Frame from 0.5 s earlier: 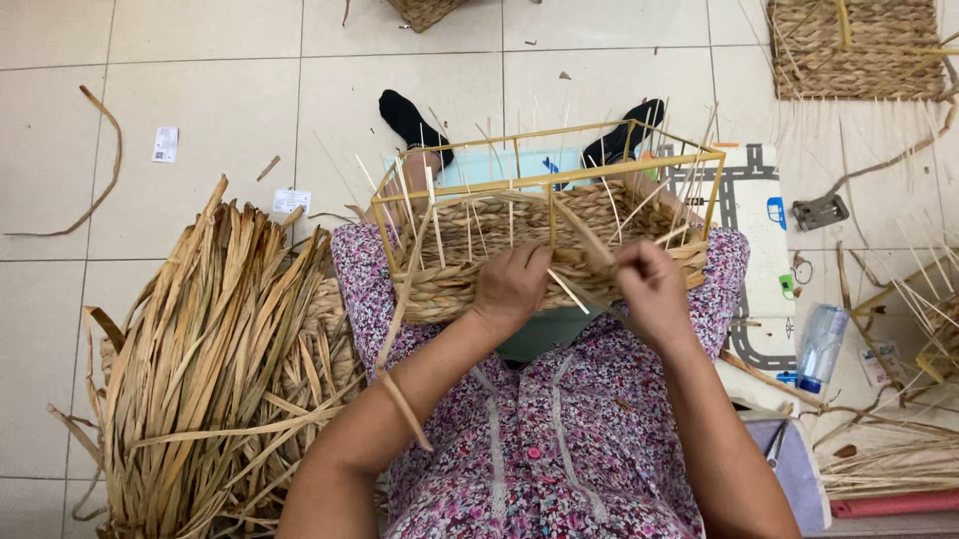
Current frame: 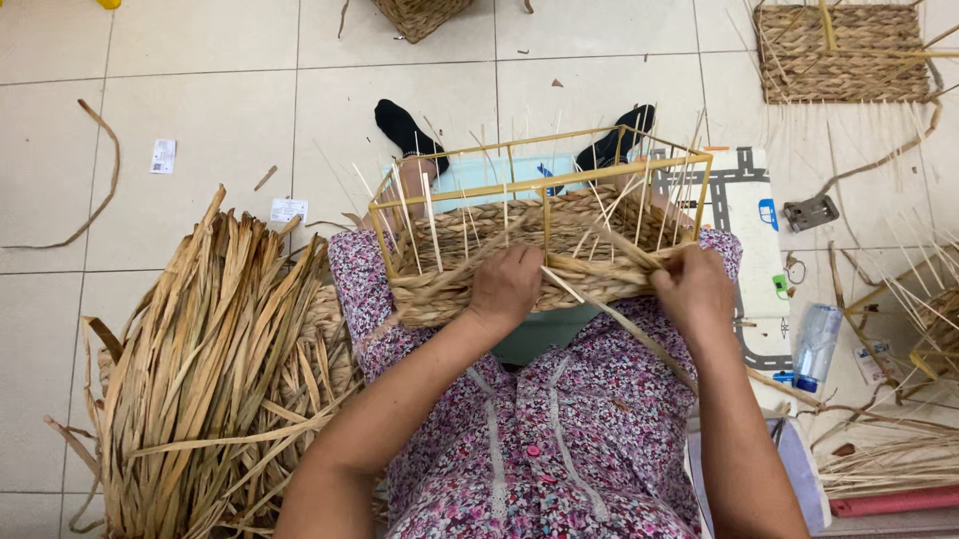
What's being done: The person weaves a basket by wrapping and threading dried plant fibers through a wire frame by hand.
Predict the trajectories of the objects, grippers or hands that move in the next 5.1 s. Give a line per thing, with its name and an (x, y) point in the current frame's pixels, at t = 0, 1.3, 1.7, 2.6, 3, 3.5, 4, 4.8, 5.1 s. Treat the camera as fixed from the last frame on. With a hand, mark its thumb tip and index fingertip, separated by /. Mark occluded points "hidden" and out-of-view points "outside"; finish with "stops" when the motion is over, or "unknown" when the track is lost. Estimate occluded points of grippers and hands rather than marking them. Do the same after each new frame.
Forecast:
woven basket with yellow wire frame: (539, 240) (539, 231) (540, 233) (534, 238) (533, 236) (531, 229) (535, 234) (514, 248) (529, 246)
long dried fiber strand: (637, 255) (692, 274) (690, 236) (623, 326) (647, 341) (698, 234) (704, 277) (639, 390) (656, 388)
left hand: (536, 265)/(533, 264) (556, 259)/(559, 259) (560, 259)/(560, 255) (561, 262)/(559, 266) (577, 250)/(575, 243) (582, 256)/(577, 259) (587, 253)/(585, 258) (570, 272)/(559, 275) (593, 282)/(592, 274)
right hand: (654, 268)/(658, 274) (627, 281)/(625, 284) (586, 272)/(586, 263) (623, 267)/(625, 239) (612, 295)/(623, 277) (609, 248)/(604, 244) (626, 265)/(614, 249) (666, 303)/(673, 305) (681, 300)/(690, 288)

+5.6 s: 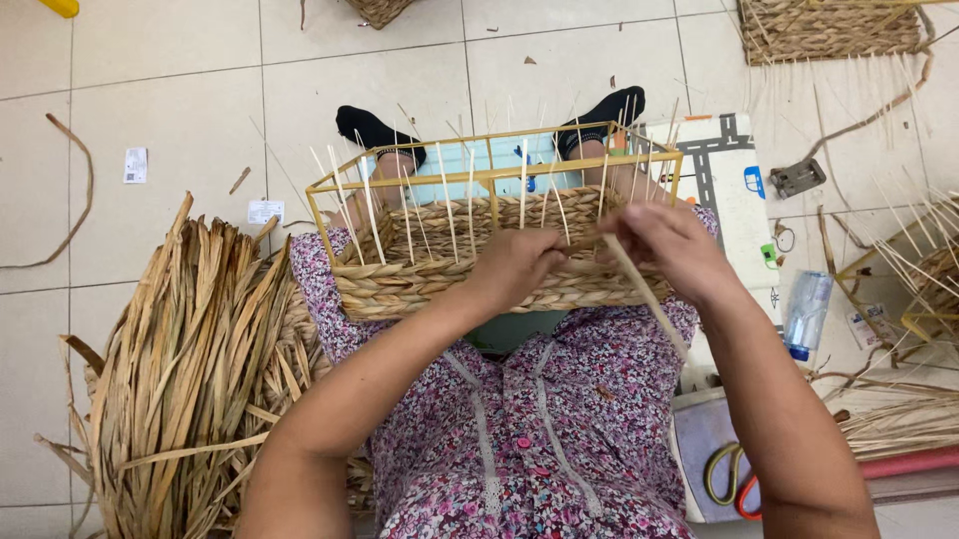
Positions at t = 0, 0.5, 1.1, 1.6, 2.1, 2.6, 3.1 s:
long dried fiber strand: (644, 292) (719, 177) (756, 312) (647, 316) (797, 336) (816, 395) (818, 386)
left hand: (564, 257)/(560, 259) (568, 251)/(562, 254) (582, 255)/(587, 244) (582, 254)/(581, 253) (595, 258)/(590, 259) (609, 253)/(606, 252) (611, 252)/(613, 252)
right hand: (612, 227)/(592, 234) (609, 267)/(630, 202) (621, 300)/(634, 285) (599, 268)/(599, 252) (653, 250)/(660, 229) (639, 300)/(644, 288) (619, 290)/(629, 284)

